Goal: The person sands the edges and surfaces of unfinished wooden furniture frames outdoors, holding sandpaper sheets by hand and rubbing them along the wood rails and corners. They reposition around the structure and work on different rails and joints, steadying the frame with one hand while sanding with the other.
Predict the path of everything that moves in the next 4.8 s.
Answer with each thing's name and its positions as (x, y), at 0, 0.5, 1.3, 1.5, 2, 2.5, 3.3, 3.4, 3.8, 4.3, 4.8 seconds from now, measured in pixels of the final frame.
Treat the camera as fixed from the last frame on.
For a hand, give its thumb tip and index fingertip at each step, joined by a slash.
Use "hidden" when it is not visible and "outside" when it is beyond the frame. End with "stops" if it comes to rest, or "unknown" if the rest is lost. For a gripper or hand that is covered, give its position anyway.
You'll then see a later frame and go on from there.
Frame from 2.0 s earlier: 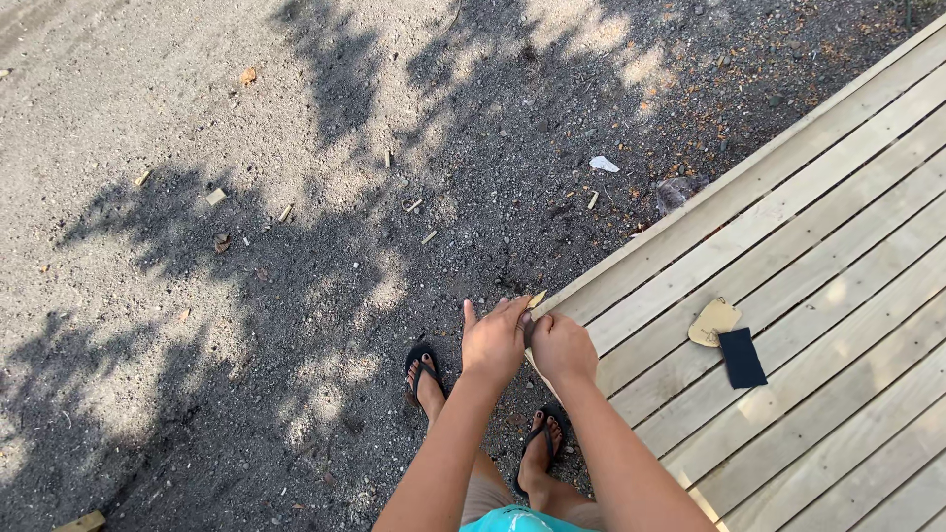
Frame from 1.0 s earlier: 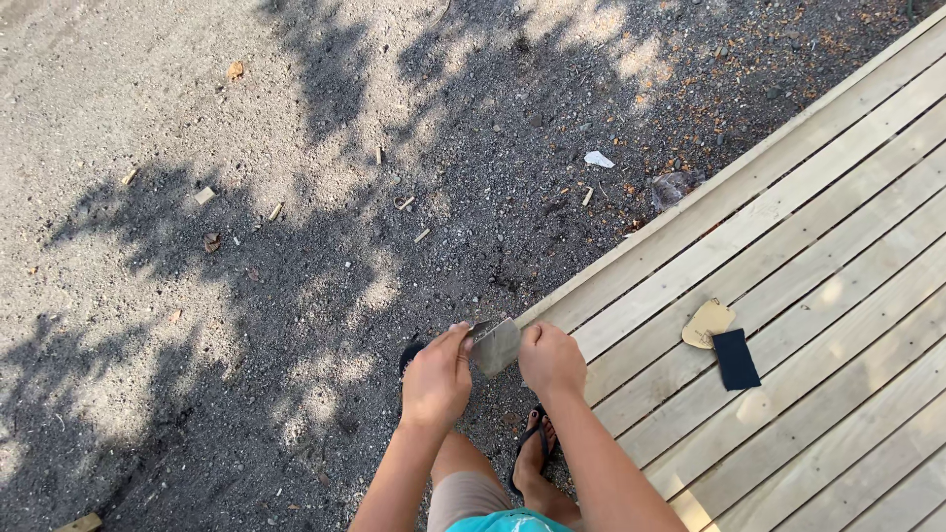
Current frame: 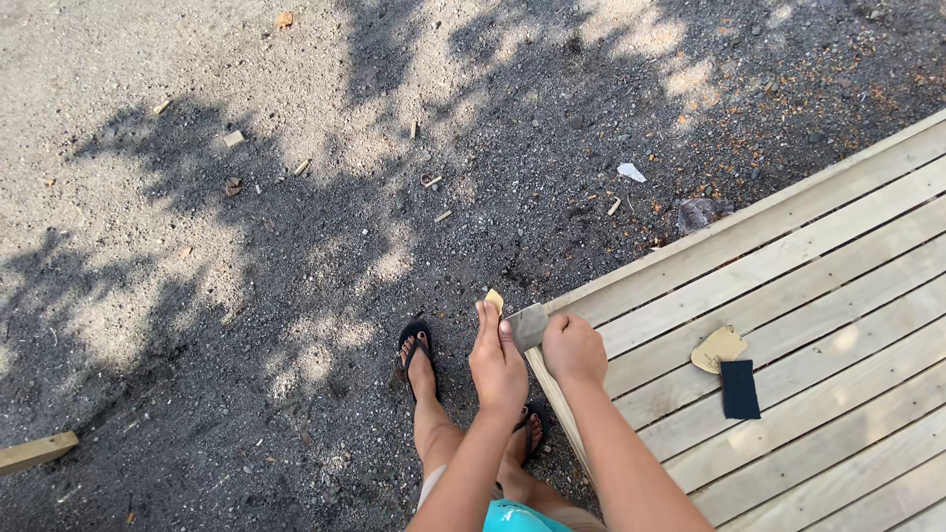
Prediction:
sandpaper sheet with tan backing and black grit: (494, 301) (507, 297) (518, 313) (514, 346) (511, 341) (516, 333) (496, 350) (503, 325) (498, 335) (478, 350) (511, 330)
left hand: (503, 321)/(490, 300) (509, 325)/(499, 301) (550, 341)/(545, 303) (542, 365)/(543, 327) (535, 359)/(537, 319) (549, 352)/(542, 312) (528, 368)/(526, 327) (534, 349)/(527, 309) (522, 357)/(519, 317) (499, 378)/(478, 349) (521, 346)/(498, 320)
right hand: (562, 317)/(556, 327) (566, 314)/(562, 326) (586, 346)/(579, 342) (581, 343)/(573, 340) stops

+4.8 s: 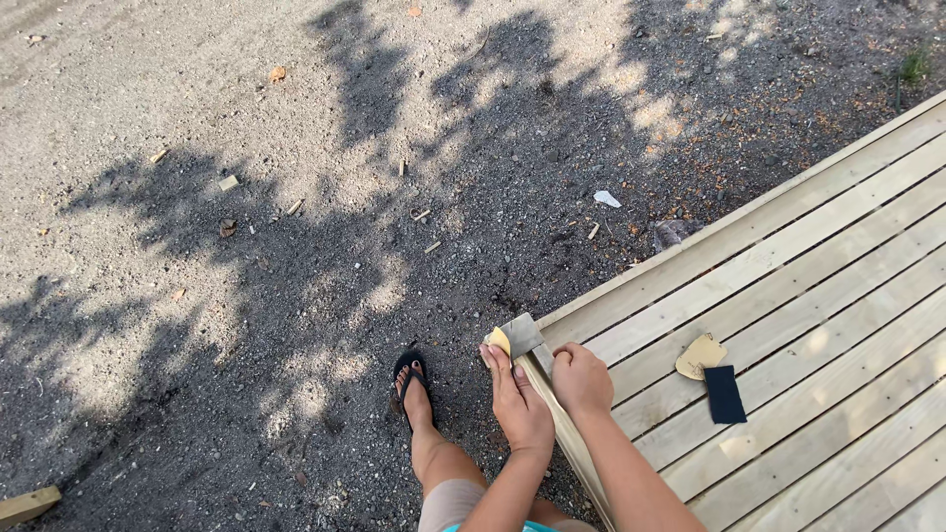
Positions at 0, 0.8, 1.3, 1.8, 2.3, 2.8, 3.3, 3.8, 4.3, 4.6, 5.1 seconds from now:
sandpaper sheet with tan backing and black grit: (498, 341) (493, 328) (485, 319) (503, 326) (507, 348) (514, 386) (510, 380) (483, 395) (494, 442) (456, 495) (431, 439)
left hand: (508, 356)/(485, 332) (506, 346)/(484, 323) (502, 321)/(498, 313) (527, 337)/(521, 308) (546, 374)/(544, 366) (510, 427)/(539, 405) (514, 423)/(541, 405) (474, 428)/(514, 431) (539, 459)/(518, 463) (531, 465)/(532, 467) (483, 507)/(519, 503)
right hand: (566, 355)/(555, 355) (569, 355)/(559, 355) (568, 354)/(558, 354) (568, 360)/(557, 361) (572, 387)/(570, 384) (577, 414)/(580, 414) (606, 432)/(606, 420) (586, 471)/(592, 462) (476, 478)/(486, 471) (458, 484)/(470, 494) (432, 419)/(439, 433)

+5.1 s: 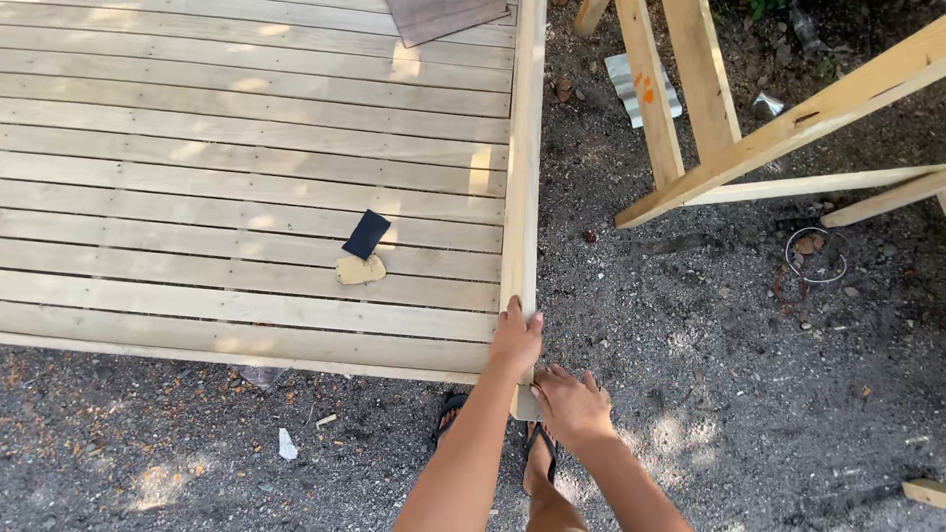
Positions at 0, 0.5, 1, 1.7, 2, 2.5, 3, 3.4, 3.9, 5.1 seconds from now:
sandpaper sheet with tan backing and black grit: (550, 378) (553, 389) (572, 416) (567, 418) (567, 421) (602, 449) (550, 409) (569, 411) (568, 414) (544, 405)
left hand: (540, 312)/(511, 293) (537, 317)/(518, 301) (540, 319)/(521, 303) (536, 322)/(517, 307) (534, 325)/(516, 311) (533, 325)/(515, 310) (531, 324)/(513, 307) stops
right hand: (541, 394)/(540, 378) (548, 396)/(552, 379) (540, 423)/(543, 390) (541, 427)/(540, 393) (539, 432)/(540, 397) (598, 466)/(602, 430) (538, 423)/(542, 393) (537, 415)/(538, 400) stops

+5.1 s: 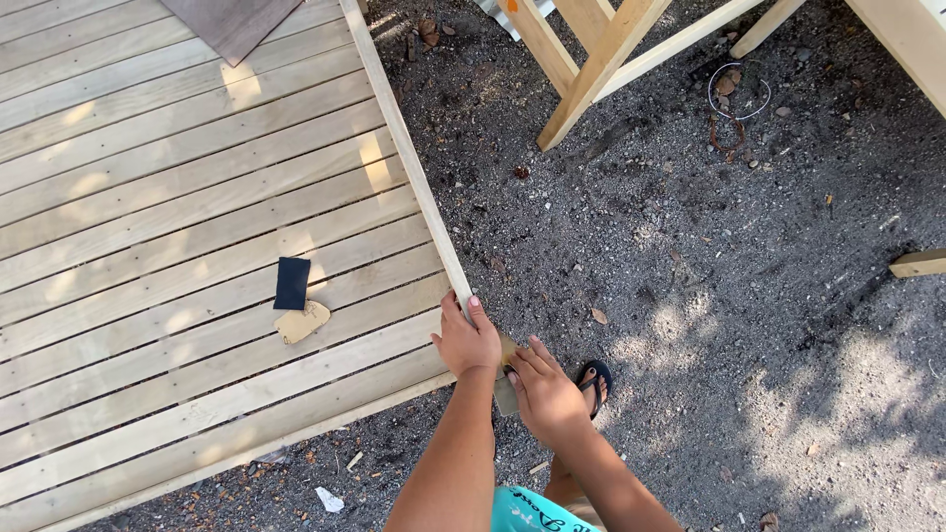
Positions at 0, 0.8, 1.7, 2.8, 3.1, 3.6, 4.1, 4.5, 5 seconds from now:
sandpaper sheet with tan backing and black grit: (523, 362) (546, 359) (534, 372) (545, 370) (532, 361) (513, 344) (539, 389) (566, 373) (524, 352)
left hand: (471, 293)/(452, 286) (472, 295)/(452, 287) (471, 303)/(456, 292) (474, 297)/(456, 290) (474, 297)/(456, 290) (471, 298)/(455, 290) (471, 297)/(455, 288) (472, 297)/(454, 288) (484, 316)/(459, 309)
right hand: (517, 381)/(516, 362) (528, 377)/(527, 364) (523, 392)/(515, 363) (560, 387)/(551, 370) (545, 369)/(545, 343) (516, 365)/(512, 339) (526, 417)/(522, 377) (563, 387)/(567, 360) (530, 384)/(533, 355)

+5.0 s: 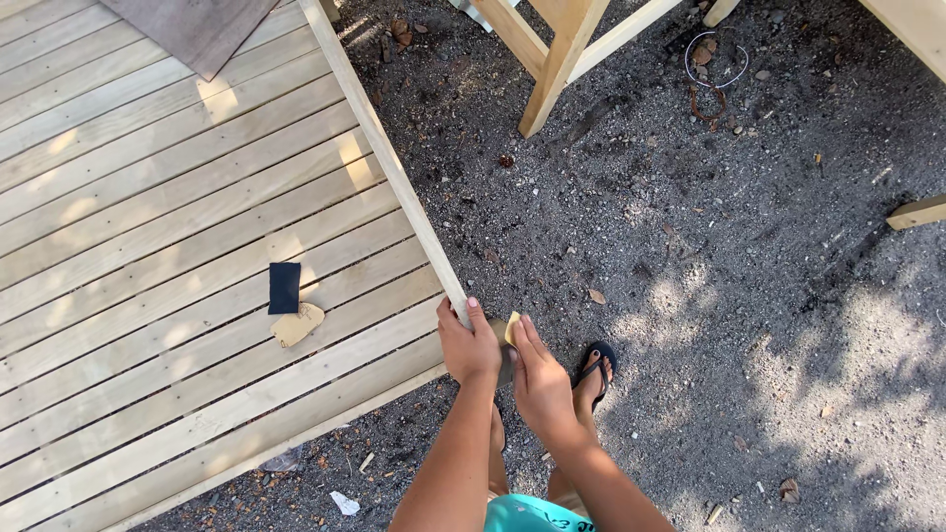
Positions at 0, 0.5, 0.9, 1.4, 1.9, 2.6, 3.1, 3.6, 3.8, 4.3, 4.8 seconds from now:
sandpaper sheet with tan backing and black grit: (513, 330) (513, 333) (519, 347) (515, 353) (509, 338) (520, 357) (523, 351) (523, 367) (511, 339) (583, 352) (415, 336)
left hand: (471, 298)/(448, 295) (470, 299)/(451, 296) (470, 301)/(446, 298) (468, 302)/(448, 300) (469, 306)/(444, 303) (467, 306)/(442, 301) (466, 303)/(442, 301) (466, 302)/(444, 300) (465, 298)/(445, 295) (453, 286)/(416, 279) (400, 323)/(400, 318)
right hand: (522, 361)/(522, 331) (520, 360)/(520, 329) (521, 365)/(525, 335) (516, 359)/(516, 330) (516, 358)/(517, 335) (523, 374)/(531, 343) (525, 368)/(525, 344) (518, 372)/(523, 339) (513, 356)/(520, 324) (590, 347)/(592, 350) (468, 272)/(467, 269)

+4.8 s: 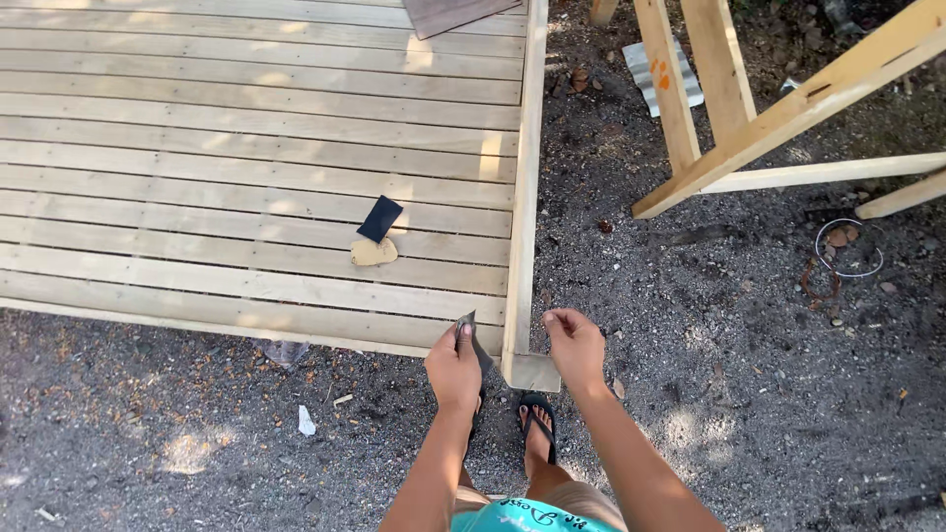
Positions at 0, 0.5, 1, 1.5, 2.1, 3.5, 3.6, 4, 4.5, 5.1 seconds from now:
sandpaper sheet with tan backing and black grit: (471, 338) (508, 333) (511, 337) (504, 340) (518, 362) (518, 325) (518, 295) (515, 301) (518, 279) (519, 277)
left hand: (468, 320)/(468, 316) (513, 344)/(500, 326) (518, 363)/(504, 332) (509, 362)/(498, 344) (524, 379)/(507, 343) (514, 348)/(512, 310) (516, 325)/(514, 289) (518, 325)/(514, 288) (520, 307)/(513, 270) (518, 298)/(514, 262)

